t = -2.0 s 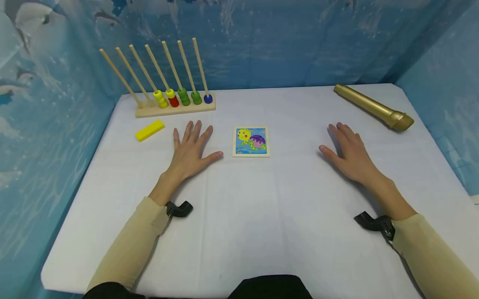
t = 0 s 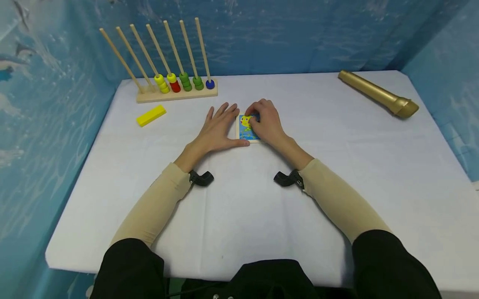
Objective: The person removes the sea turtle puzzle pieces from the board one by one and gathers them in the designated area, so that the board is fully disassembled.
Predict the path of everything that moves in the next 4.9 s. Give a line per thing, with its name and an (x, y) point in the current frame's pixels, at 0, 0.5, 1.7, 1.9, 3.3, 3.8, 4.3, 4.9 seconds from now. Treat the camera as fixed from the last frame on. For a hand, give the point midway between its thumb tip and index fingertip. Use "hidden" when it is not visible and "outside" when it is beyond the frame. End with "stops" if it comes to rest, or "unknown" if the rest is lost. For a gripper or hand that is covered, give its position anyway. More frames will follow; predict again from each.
blue and yellow turtle-face corner puzzle piece: (245, 120) (245, 120) (245, 120) (245, 120) (245, 120) (248, 119) (265, 111) (277, 108)
right hand: (258, 117) (258, 117) (259, 116) (259, 115) (251, 120) (252, 120) (269, 111) (288, 104)

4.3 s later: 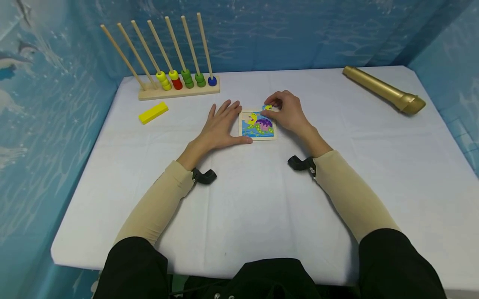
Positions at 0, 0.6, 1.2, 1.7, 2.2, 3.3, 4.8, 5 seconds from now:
blue and yellow turtle-face corner puzzle piece: (268, 108) (280, 105) (285, 102) (290, 99) stops
right hand: (272, 108) (292, 101) (296, 100) (301, 93) (269, 110) (260, 116) stops

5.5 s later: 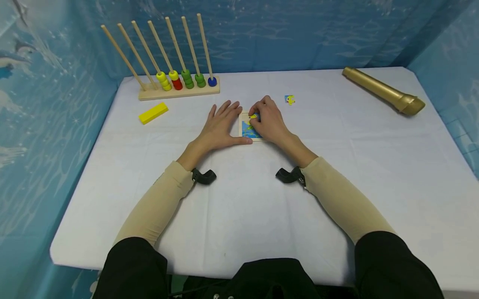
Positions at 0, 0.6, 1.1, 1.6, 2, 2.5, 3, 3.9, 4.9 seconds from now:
blue and yellow sky edge puzzle piece: (254, 117) (255, 117) (255, 117) (254, 117) (255, 118) (254, 117) (257, 115) (257, 116) (268, 103)
right hand: (260, 117) (260, 119) (260, 118) (260, 117) (260, 119) (260, 117) (261, 115) (264, 114) (273, 105)

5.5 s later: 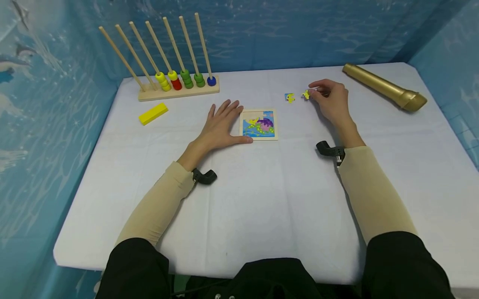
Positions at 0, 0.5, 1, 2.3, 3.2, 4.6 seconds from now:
right hand: (316, 87) (315, 93) (309, 93) (282, 113) (280, 115) (275, 116)

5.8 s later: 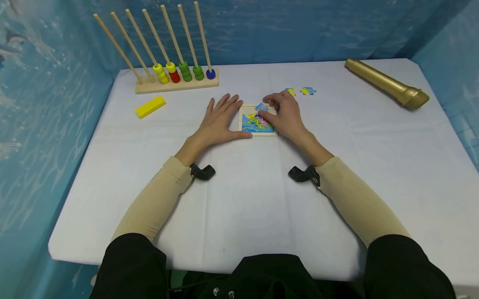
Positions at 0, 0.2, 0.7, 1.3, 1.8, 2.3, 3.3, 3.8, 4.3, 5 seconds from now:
blue and purple corner puzzle piece: (262, 108) (263, 107) (272, 95) (327, 87) (327, 89) stops
right hand: (270, 107) (270, 106) (287, 93) (342, 84) (342, 88) (332, 87) (257, 119) (258, 119) (259, 117) (258, 113)

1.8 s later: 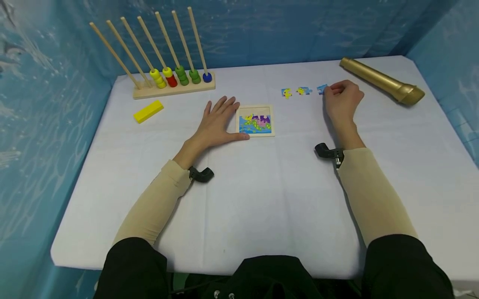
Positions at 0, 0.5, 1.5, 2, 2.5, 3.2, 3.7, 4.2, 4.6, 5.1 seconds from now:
right hand: (338, 87) (327, 86) (254, 121) (254, 120) (255, 118) (254, 114) (252, 119) stops

